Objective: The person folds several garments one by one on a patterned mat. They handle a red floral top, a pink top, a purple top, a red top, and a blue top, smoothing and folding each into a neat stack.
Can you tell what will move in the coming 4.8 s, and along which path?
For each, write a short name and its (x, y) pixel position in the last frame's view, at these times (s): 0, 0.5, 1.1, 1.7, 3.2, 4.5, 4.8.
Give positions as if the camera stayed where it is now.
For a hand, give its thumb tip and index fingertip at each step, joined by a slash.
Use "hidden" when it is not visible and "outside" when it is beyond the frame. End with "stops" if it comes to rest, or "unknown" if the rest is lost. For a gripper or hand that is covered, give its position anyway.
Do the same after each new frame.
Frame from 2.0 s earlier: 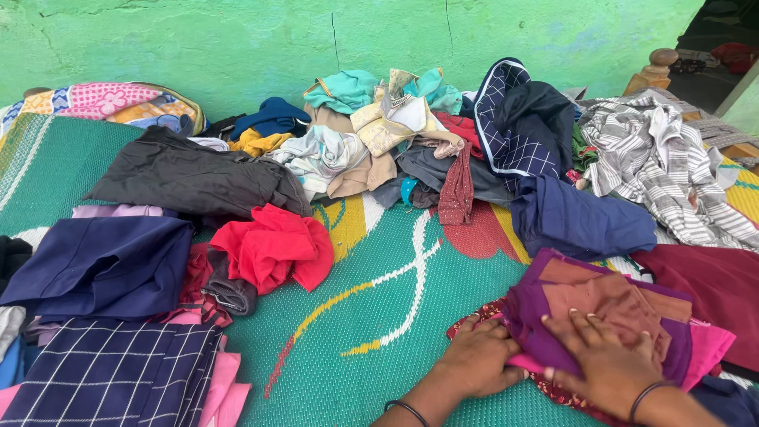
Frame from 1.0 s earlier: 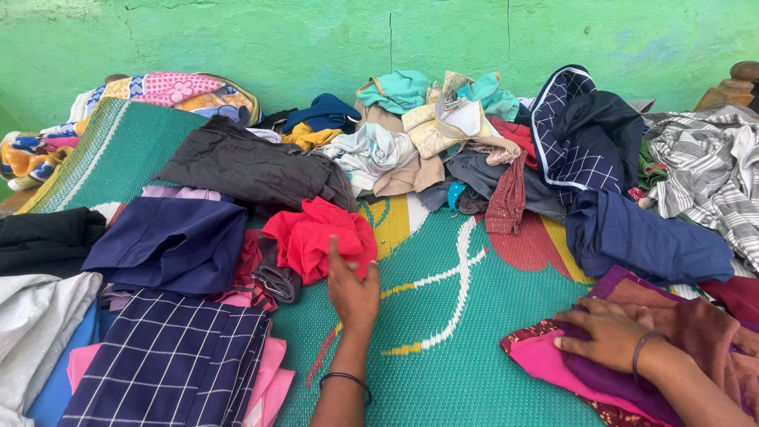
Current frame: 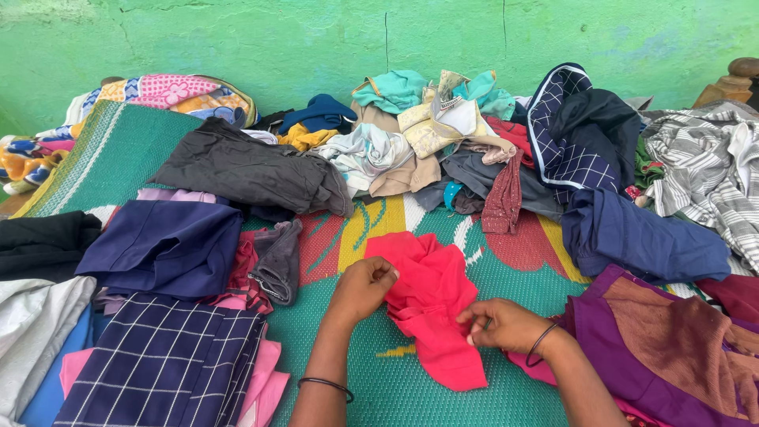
red blouse: (429, 300) (442, 302) (505, 291) (516, 283) (471, 280) (436, 232) (436, 238)
left hand: (400, 276)/(393, 279) (448, 319)/(450, 306) (451, 279)/(447, 279) (416, 309)/(411, 296) (319, 237)/(319, 229) (441, 113)/(423, 105) (444, 111)/(430, 100)
right hand: (471, 341)/(461, 328) (465, 320)/(463, 313) (596, 241)/(584, 237) (658, 236)/(654, 228) (615, 185)/(602, 182) (493, 266)/(489, 259) (463, 284)/(490, 271)

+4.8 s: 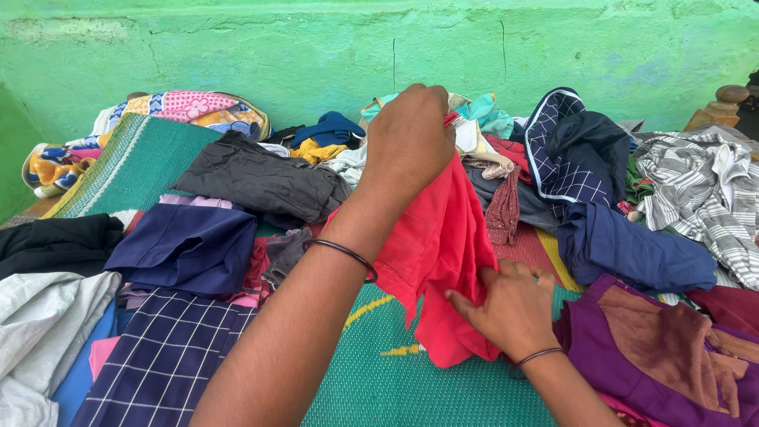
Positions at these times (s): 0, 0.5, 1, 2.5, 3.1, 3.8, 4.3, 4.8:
red blouse: (436, 247) (497, 279) (427, 329) (418, 326) (443, 329) (448, 276) (431, 302) (468, 309)
left hand: (445, 128)/(432, 117) (339, 224)/(341, 229) (344, 300)/(326, 288) (507, 350)/(496, 325) (435, 274)/(452, 276) (381, 218)/(394, 218) (408, 165)/(418, 178) (461, 216)/(483, 228)
right hand: (461, 292)/(487, 280) (560, 258)/(544, 236) (440, 309)/(438, 299) (522, 330)/(518, 325) (521, 340)/(509, 323) (515, 272)/(497, 262) (487, 309)/(484, 308) (479, 234)/(484, 228)

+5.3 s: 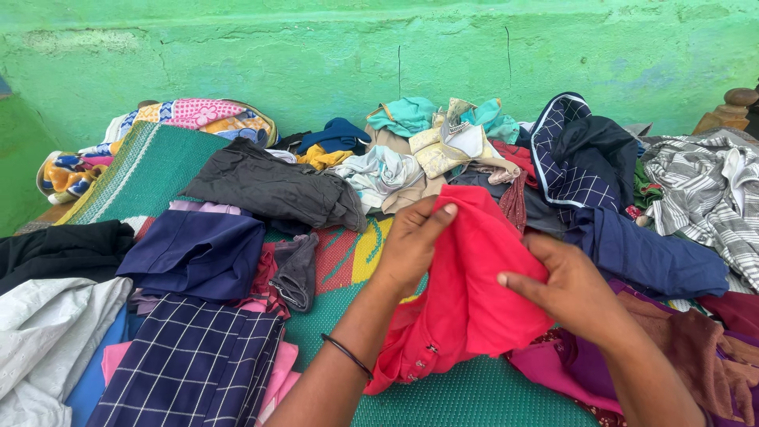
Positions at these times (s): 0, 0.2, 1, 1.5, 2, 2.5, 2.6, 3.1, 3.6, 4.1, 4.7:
red blouse: (468, 291) (465, 284) (561, 201) (531, 198) (468, 293) (450, 331) (449, 345) (457, 302) (452, 311) (456, 306) (453, 325)
left hand: (454, 211)/(469, 209) (432, 203)/(451, 198) (457, 127)/(466, 136) (474, 114)/(484, 111) (396, 305)/(407, 311) (428, 339)/(430, 350) (417, 318)/(423, 340) (412, 321)/(410, 333) (416, 338)/(405, 318) (428, 303)/(426, 298) (474, 296)/(463, 280)
right hand: (503, 278)/(498, 259) (515, 283)/(506, 272) (631, 140)/(621, 122) (645, 102)/(637, 100) (513, 376)/(510, 367) (469, 404)/(463, 407) (463, 340)/(458, 341) (417, 298)/(418, 279) (486, 298)/(494, 275) (409, 371)/(423, 318) (417, 370)/(417, 343)

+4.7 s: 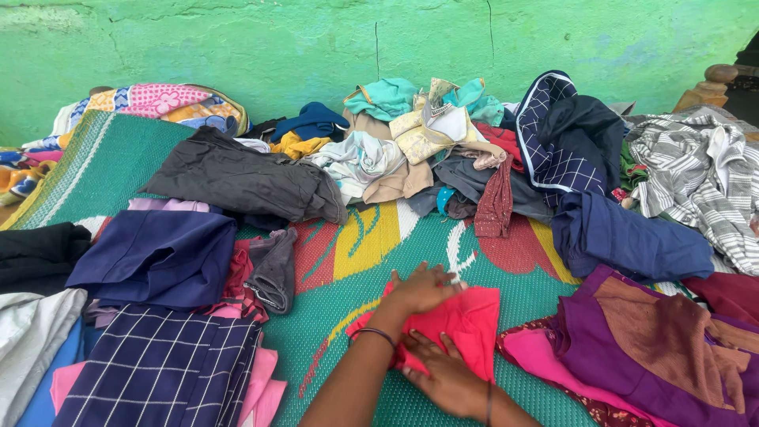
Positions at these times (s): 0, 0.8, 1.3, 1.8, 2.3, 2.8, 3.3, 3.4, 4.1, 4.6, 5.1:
red blouse: (445, 326) (752, 250) (728, 337) (727, 345) (641, 343) stops
faded navy blue pants: (626, 242) (626, 242) (626, 242) (626, 242) (626, 242) (538, 202) (476, 195) (462, 260) (433, 321) (425, 261) (428, 265)
left hand: (465, 291)/(453, 274) (615, 329)/(595, 285) outside/(692, 371) (641, 364)/(606, 360) (612, 385)/(601, 330) (468, 281)/(430, 255) (377, 260)/(385, 255) (371, 267)/(374, 264) (396, 337)/(380, 284) (388, 314)/(360, 270) (374, 287)/(366, 265)
right hand: (408, 369)/(408, 340) outside/(758, 208) (602, 341)/(613, 306) (633, 314)/(614, 302) (608, 303)/(610, 279) (552, 128)/(551, 119) (557, 10)/(568, 26) (502, 113)/(515, 79) (456, 263)/(455, 250) (417, 318)/(420, 292) (452, 329)/(434, 299)

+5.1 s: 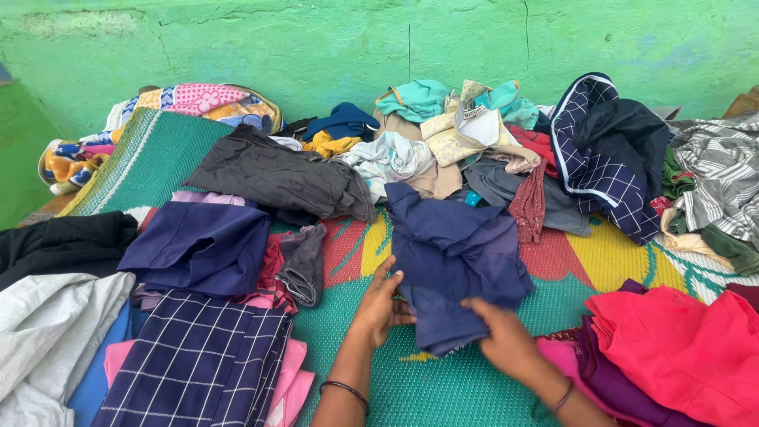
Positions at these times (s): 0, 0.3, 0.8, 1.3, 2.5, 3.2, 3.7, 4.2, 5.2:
faded navy blue pants: (457, 263) (484, 271) (490, 290) (479, 281) (589, 257) (499, 319) (460, 239) (463, 219) (519, 221)
left hand: (401, 283)/(393, 262) (428, 286)/(414, 272) (477, 295)/(455, 294) (457, 266)/(478, 269) (459, 231)/(458, 223) (447, 293)/(471, 311) (405, 301)/(400, 275) (374, 262)/(366, 247) (410, 334)/(421, 298)
right hand: (479, 329)/(461, 298) (497, 242)/(487, 222) (485, 237)/(477, 232) (474, 293)/(460, 256) (604, 282)/(575, 256) (500, 223)/(470, 206) (438, 321)/(434, 269) (476, 208)/(470, 191) (567, 26)/(573, 16)

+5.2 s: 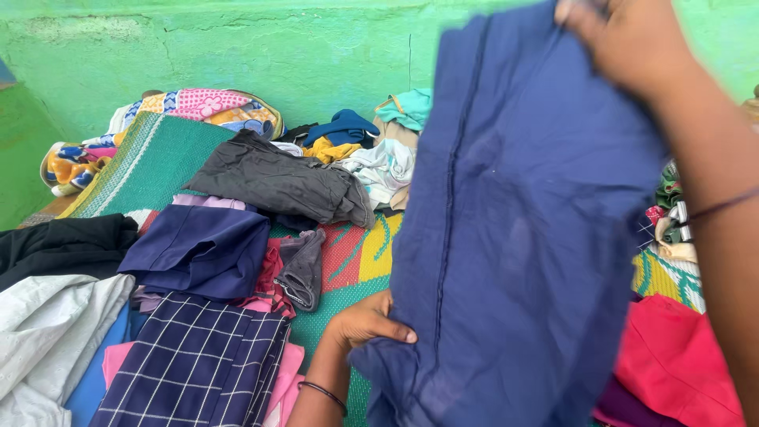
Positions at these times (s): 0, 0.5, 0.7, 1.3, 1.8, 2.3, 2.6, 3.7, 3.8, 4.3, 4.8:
faded navy blue pants: (516, 231) (475, 319) (474, 307) (459, 317) (453, 313) (441, 297) (447, 299) stops
left hand: (407, 341)/(419, 306) (419, 315)/(407, 279) (496, 394)/(475, 321) (386, 331)/(381, 299) (371, 330)/(328, 282) (337, 295)/(294, 267) (333, 280)/(322, 280) (334, 282)/(346, 282) (344, 285)/(348, 286) (351, 295)/(356, 262) (438, 331)/(422, 293)
right hand: (563, 47)/(569, 37) (445, 304)/(446, 285) (456, 305)/(454, 280) (510, 273)/(527, 275) (541, 280)/(545, 277) (540, 293)/(545, 284) (551, 279)/(550, 282) (580, 288)/(570, 264) (585, 302)/(574, 286) (509, 297)/(507, 280) (461, 310)/(462, 288)

